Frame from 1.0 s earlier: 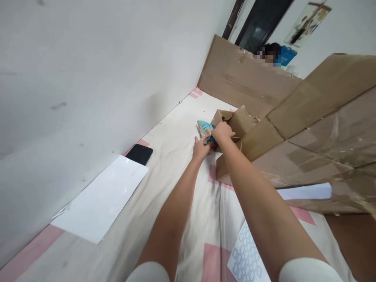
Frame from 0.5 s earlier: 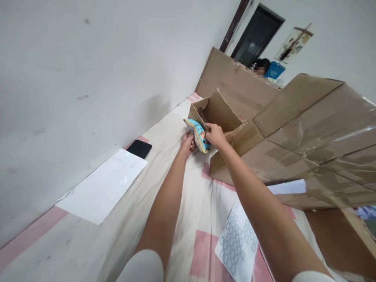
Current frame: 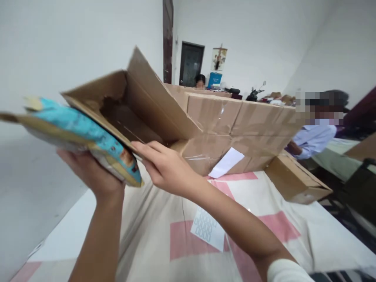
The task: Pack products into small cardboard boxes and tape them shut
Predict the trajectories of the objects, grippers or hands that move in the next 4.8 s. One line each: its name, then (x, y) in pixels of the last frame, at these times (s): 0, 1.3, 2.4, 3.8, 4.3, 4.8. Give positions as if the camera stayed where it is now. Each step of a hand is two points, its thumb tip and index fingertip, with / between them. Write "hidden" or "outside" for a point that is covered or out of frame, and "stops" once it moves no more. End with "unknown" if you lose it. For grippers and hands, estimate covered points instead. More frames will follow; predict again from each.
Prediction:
small open cardboard box: (134, 114) outside outside (203, 279) (195, 270) outside
blue and yellow snack bag: (85, 141) outside outside hidden hidden hidden
left hand: (81, 149)/(82, 129) outside outside/(210, 275) unknown
right hand: (147, 160)/(130, 144) outside outside outside/(235, 245) outside/(243, 277) (254, 281)/outside

